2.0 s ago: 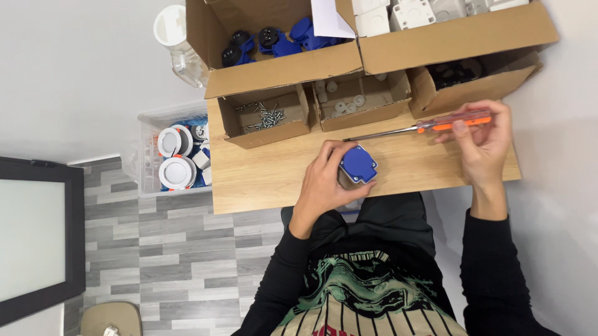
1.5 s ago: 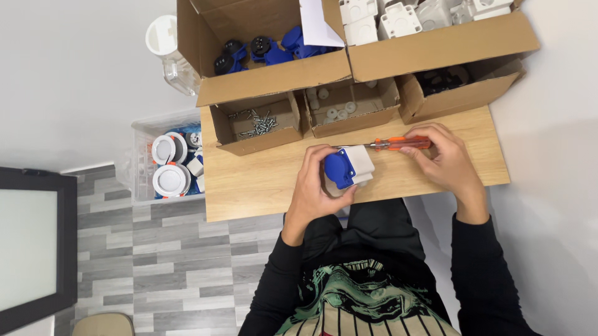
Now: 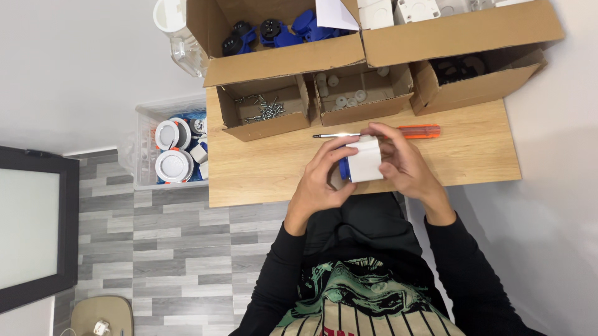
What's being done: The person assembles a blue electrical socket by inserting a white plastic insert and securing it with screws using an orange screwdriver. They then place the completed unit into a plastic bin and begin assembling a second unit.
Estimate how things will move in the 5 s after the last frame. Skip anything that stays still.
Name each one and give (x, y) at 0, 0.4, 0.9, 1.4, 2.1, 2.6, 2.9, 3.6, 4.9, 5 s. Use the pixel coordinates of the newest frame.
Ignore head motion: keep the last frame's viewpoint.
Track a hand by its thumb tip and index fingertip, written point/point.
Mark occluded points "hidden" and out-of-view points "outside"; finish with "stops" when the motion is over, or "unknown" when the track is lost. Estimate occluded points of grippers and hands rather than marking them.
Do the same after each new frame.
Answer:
left hand: (357, 179)/(358, 148) (362, 186)/(350, 138) (360, 178)/(358, 148) (363, 183)/(348, 133) (366, 184)/(355, 139) (368, 188)/(365, 154) (363, 184)/(350, 133) (367, 183)/(350, 130) (361, 178)/(360, 146) (369, 185)/(355, 137)
right hand: (378, 165)/(371, 124) (373, 176)/(371, 143) (381, 179)/(371, 130) (369, 176)/(369, 144) (376, 169)/(373, 137) (378, 173)/(375, 134) (366, 180)/(369, 146) (374, 173)/(372, 134) (377, 164)/(374, 130) (375, 171)/(374, 135)

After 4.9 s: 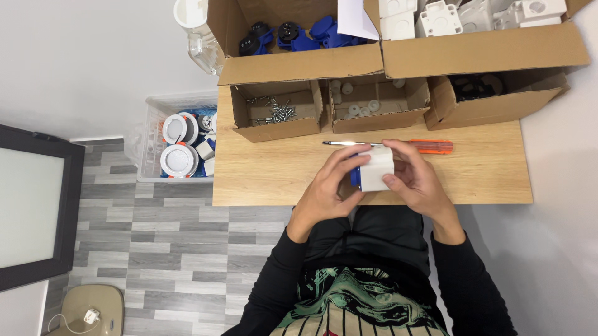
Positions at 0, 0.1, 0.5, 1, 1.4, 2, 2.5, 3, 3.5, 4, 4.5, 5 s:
assembled blue and white socket: (374, 169) (373, 170) (367, 170) (197, 159) (172, 149) (202, 141) (201, 122) stops
blue socket with black core: (324, 30) (324, 30) (324, 30) (324, 30) (324, 30) (324, 30) (324, 30) (324, 30) (321, 25) (317, 19) (276, 84) (352, 184)
left hand: (370, 189)/(373, 156) (378, 197)/(368, 147) (370, 187)/(365, 153) (174, 178)/(171, 149) (153, 146)/(165, 145) (197, 142)/(197, 143) (160, 89)/(162, 87) outside (331, 48)/(328, 19) (317, 35)/outside (287, 108)/(265, 55) (362, 204)/(354, 171)
right hand: (387, 176)/(386, 141) (385, 183)/(386, 146) (372, 189)/(374, 153) (362, 191)/(356, 174) (355, 187)/(349, 175) (357, 179)/(352, 169) (361, 183)/(355, 174) (363, 187)/(356, 177) (366, 183)/(358, 174) (367, 183)/(361, 176) (459, 117)/(457, 106) (454, 87)/(469, 95)

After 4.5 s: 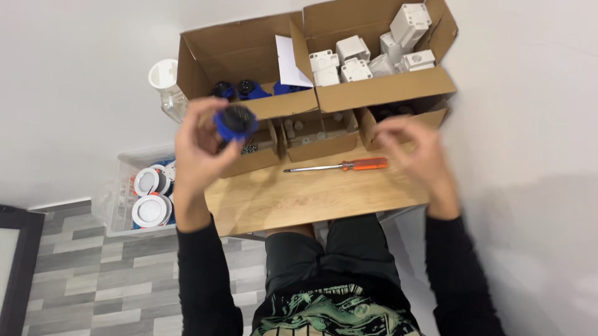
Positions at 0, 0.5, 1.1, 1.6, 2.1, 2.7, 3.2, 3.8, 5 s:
blue socket with black core: (235, 122) (312, 202) (317, 203) stops
black gasket ring: hidden hidden hidden hidden (391, 116) (342, 180) (315, 193) stops
left hand: (246, 140)/(225, 102) (323, 219)/(311, 190) (330, 221)/(313, 186) (331, 222)/(314, 185) (332, 222)/(315, 186) (324, 215)/(310, 196) (310, 206)/(311, 205) stops
right hand: (380, 136)/(377, 128) (381, 119)/(395, 124) (390, 120)/(396, 124) (393, 115)/(389, 110) (407, 108)/(404, 101) (358, 186)/(356, 178) (332, 208)/(329, 199) (328, 204)/(327, 203) (327, 204)/(327, 203)

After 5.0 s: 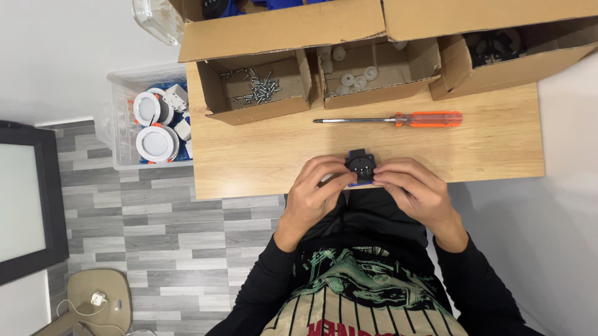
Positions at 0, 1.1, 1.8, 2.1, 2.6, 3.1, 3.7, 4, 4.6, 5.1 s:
blue socket with black core: (361, 169) (360, 169) (356, 168) (356, 170) (355, 171) (355, 174) (369, 200) (378, 209) (315, 202) (161, 80)
black gasket ring: (361, 165) (360, 167) (356, 166) (356, 169) (355, 171) (355, 173) (369, 199) (378, 208) (313, 202) (151, 84)
left hand: (349, 174)/(356, 179) (352, 186)/(354, 185) (362, 184)/(346, 148) (366, 182)/(346, 152) (366, 184)/(344, 161) (367, 191)/(343, 165) (385, 216)/(353, 193) (387, 228)/(359, 208) (364, 209)/(259, 233) unknown
right hand: (375, 176)/(375, 175) (376, 179)/(374, 179) (374, 159)/(367, 154) (368, 160)/(366, 154) (366, 160)/(365, 157) (367, 161)/(365, 155) (378, 185)/(384, 182) (391, 191)/(395, 190) outside outside

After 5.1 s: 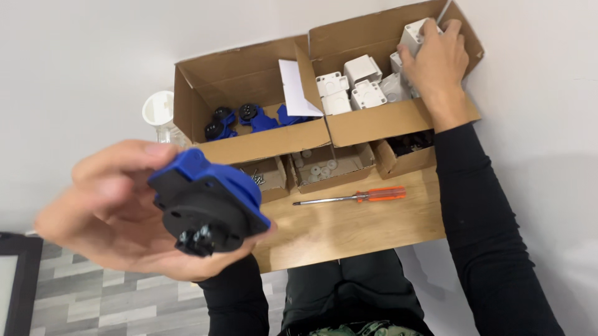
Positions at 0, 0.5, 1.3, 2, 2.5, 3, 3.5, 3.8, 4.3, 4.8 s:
blue socket with black core: (209, 203) (197, 163) (327, 233) (344, 223) (342, 226) (342, 226) (338, 223) (330, 222) (332, 225) (321, 220)
black gasket ring: (206, 205) (197, 166) hidden hidden hidden hidden hidden hidden hidden hidden
white socket housing: (419, 36) (422, 68) (344, 225) (347, 217) (340, 217) (339, 218) (335, 215) (326, 216) (328, 219) (319, 215)
left hand: (265, 223)/(115, 189) (239, 179)/(134, 157) (341, 252)/(319, 216) (353, 236)/(341, 206) (348, 237)/(343, 205) (347, 244)/(345, 210) (338, 240)/(345, 225) (311, 237)/(331, 230) (344, 243)/(333, 222) (329, 237)/(324, 219)
right hand: (402, 45)/(424, 39) (415, 90)/(435, 44) (331, 234)/(358, 233) (338, 231)/(359, 233) (335, 235)/(360, 236) (335, 232)/(360, 237) (356, 202)/(350, 183) (320, 171)/(326, 166) (307, 176)/(325, 178) (342, 198)/(337, 178)

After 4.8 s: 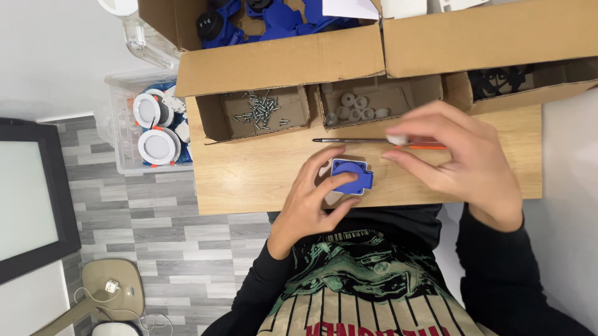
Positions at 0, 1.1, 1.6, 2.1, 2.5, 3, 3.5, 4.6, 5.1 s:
orange-handled screwdriver: (383, 141) (383, 141) (383, 141) (383, 141) (389, 144) (413, 154) (343, 112) (390, 112) (440, 149)
small white plastic insert: (397, 138) (376, 171) (373, 173) (375, 171) hidden hidden hidden hidden hidden
small metal screw: hidden hidden hidden hidden hidden hidden hidden (271, 107) (307, 155)
left hand: (356, 196)/(355, 177) (359, 189)/(350, 164) (357, 191)/(351, 172) (356, 189)/(355, 184) (359, 197)/(355, 183) (362, 199)/(356, 181) (362, 199)/(356, 179) (361, 211)/(347, 172) (314, 165)/(300, 146)
right hand: (386, 159)/(386, 131) (379, 175)/(378, 166) (372, 177)/(375, 172) (377, 176)/(374, 171) (415, 156)/(430, 135) (457, 166)/(470, 152) (382, 135)/(383, 107) (468, 130)/(492, 97) (548, 162)/(496, 128)

